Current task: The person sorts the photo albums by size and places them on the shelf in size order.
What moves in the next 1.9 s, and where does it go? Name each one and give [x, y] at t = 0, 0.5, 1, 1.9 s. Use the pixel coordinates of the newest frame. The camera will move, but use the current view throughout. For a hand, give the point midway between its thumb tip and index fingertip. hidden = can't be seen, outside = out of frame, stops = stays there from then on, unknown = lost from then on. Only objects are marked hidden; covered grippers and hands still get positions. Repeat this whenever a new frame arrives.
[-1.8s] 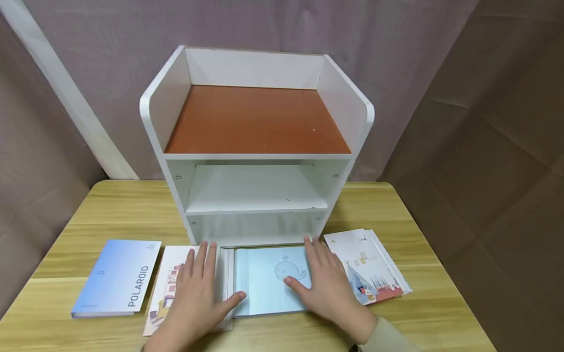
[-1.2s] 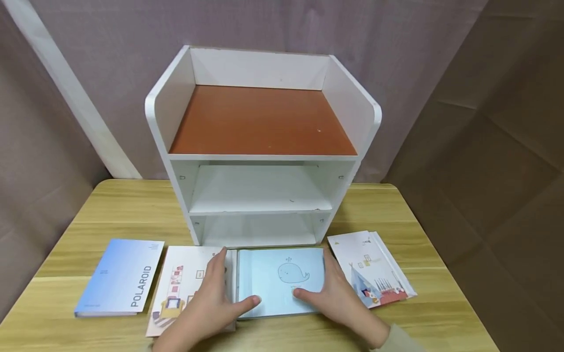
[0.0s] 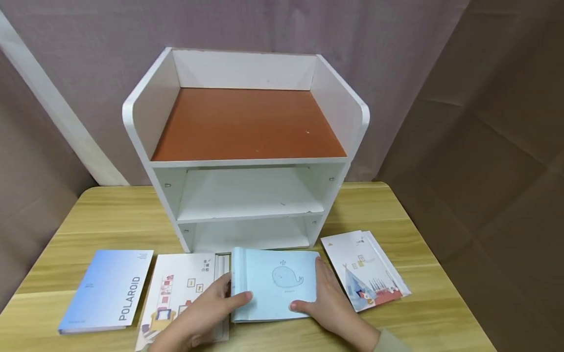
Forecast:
light blue whale album: [277, 285] [276, 284] [272, 281] [263, 265]
left hand: [255, 280] [255, 284] [246, 276] [229, 265]
right hand: [314, 278] [314, 274] [323, 259] [319, 264]

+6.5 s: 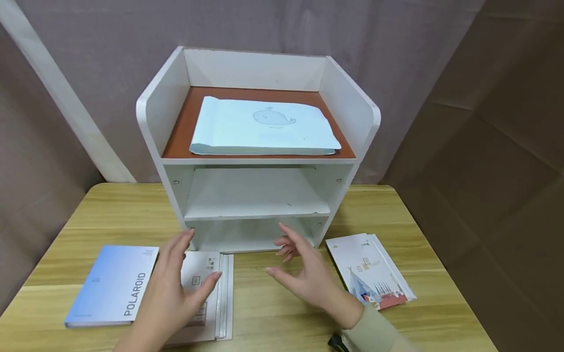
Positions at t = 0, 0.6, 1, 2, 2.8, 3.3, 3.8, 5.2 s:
white album with yellow armchair picture: [192, 292] [192, 292] [194, 293] [194, 297] [233, 300] [239, 292] [242, 275] [242, 260]
left hand: [217, 250] [196, 265] [193, 275] [197, 272] [220, 276] [227, 276] [240, 283] [237, 276]
right hand: [284, 246] [269, 275] [259, 284] [248, 285] [259, 280] [268, 273] [274, 258] [274, 253]

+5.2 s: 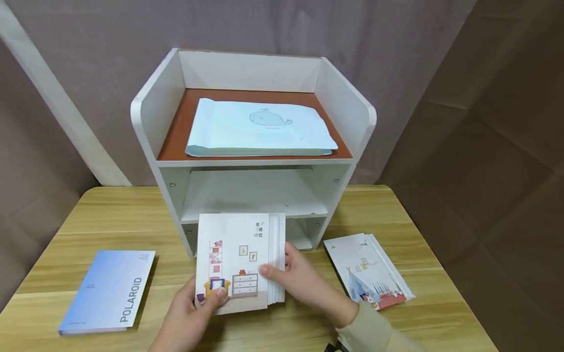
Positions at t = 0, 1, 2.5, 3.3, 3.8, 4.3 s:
white album with yellow armchair picture: [240, 262] [222, 234] [220, 193] stops
left hand: [235, 279] [209, 256] [212, 220] [228, 234] [251, 249] [275, 260]
right hand: [272, 255] [260, 263] [265, 229] [291, 240] [327, 250] [346, 254]

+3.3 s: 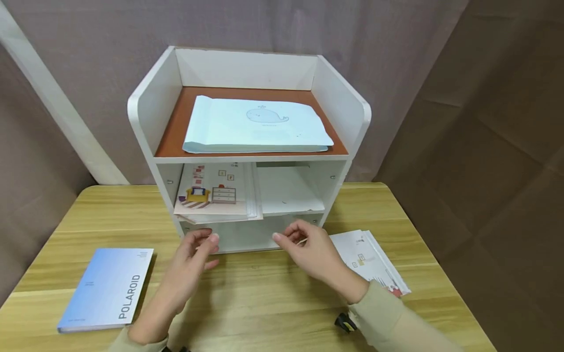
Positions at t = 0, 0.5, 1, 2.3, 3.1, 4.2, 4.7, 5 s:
white album with teepee picture: [366, 264] [366, 264] [366, 264] [360, 266] [353, 277] [344, 283] [341, 272] [334, 270]
left hand: [226, 231] [249, 246] [273, 256] [323, 285] [340, 285] [338, 294] [326, 288] [322, 278]
right hand: [288, 236] [324, 246] [343, 250] [372, 254] [371, 262] [362, 256] [358, 246] [353, 247]

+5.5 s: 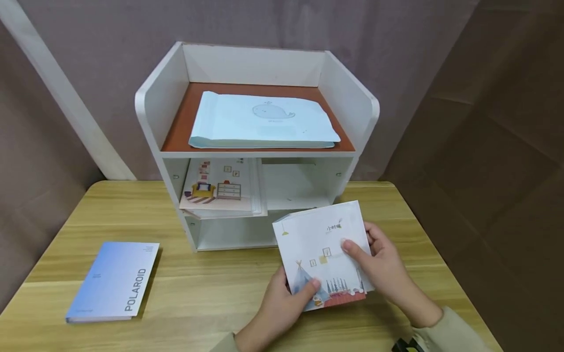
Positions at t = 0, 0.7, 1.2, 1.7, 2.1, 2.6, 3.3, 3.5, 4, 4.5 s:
white album with teepee picture: [323, 255] [308, 251] [292, 229] [293, 203] [288, 195] [290, 195] [290, 188] [289, 186] stops
left hand: [325, 270] [307, 261] [291, 240] [280, 219] [277, 220] [280, 224] [282, 219] stops
right hand: [354, 233] [340, 233] [330, 247] [326, 230] [325, 216] [327, 217] [320, 219] stops

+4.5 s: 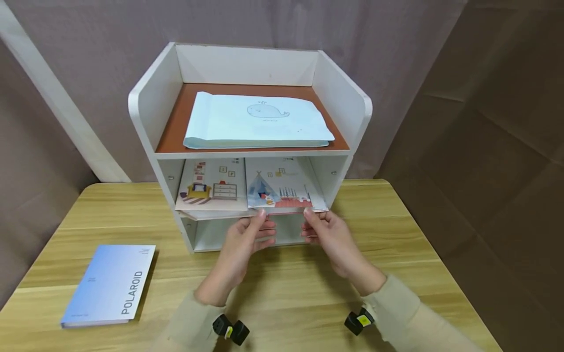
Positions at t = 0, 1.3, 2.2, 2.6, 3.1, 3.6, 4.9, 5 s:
blue Polaroid album: [110, 284] [110, 284] [113, 282] [115, 282] [133, 288] [147, 290] [185, 293] [190, 293]
left hand: [277, 216] [210, 248] [124, 256] [121, 260] [139, 268] [135, 267] [173, 266] [179, 266]
right hand: [315, 214] [252, 255] [187, 267] [175, 273] [173, 275] [186, 276] [217, 269] [221, 269]

